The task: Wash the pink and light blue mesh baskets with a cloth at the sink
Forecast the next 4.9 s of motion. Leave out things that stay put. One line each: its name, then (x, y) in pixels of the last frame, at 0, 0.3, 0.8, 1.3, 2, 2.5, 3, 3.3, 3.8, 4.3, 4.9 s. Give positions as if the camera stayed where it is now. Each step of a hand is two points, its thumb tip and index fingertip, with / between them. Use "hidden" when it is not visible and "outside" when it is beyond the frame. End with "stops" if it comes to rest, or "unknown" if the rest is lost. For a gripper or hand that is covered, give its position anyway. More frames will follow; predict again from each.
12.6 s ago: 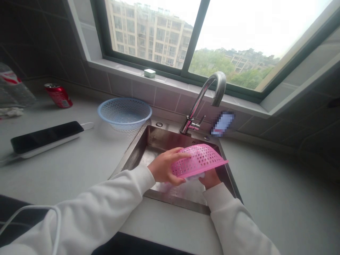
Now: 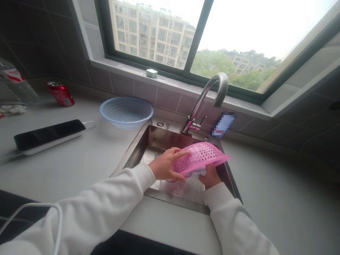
white cloth: (199, 172) (194, 175) (199, 174) (205, 171) (194, 175) (204, 172) (202, 173) (201, 173) (206, 170) (203, 171) (194, 175)
right hand: (194, 166)/(196, 154) (201, 154)/(191, 150) (195, 163)/(196, 153) (198, 164)/(196, 152) (195, 157)/(191, 152) (207, 158)/(198, 151) unknown

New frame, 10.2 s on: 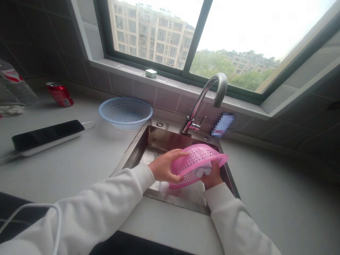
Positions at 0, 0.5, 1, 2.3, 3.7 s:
white cloth: (203, 170) (202, 170) (197, 174) (202, 172) hidden
left hand: (180, 179)/(190, 155) (185, 180)/(190, 151) (182, 181)/(190, 156) (182, 179)/(191, 155) (181, 171)/(185, 153)
right hand: (192, 166)/(191, 156) (205, 153)/(195, 151) (192, 165)/(190, 156) (199, 161)/(191, 152) unknown

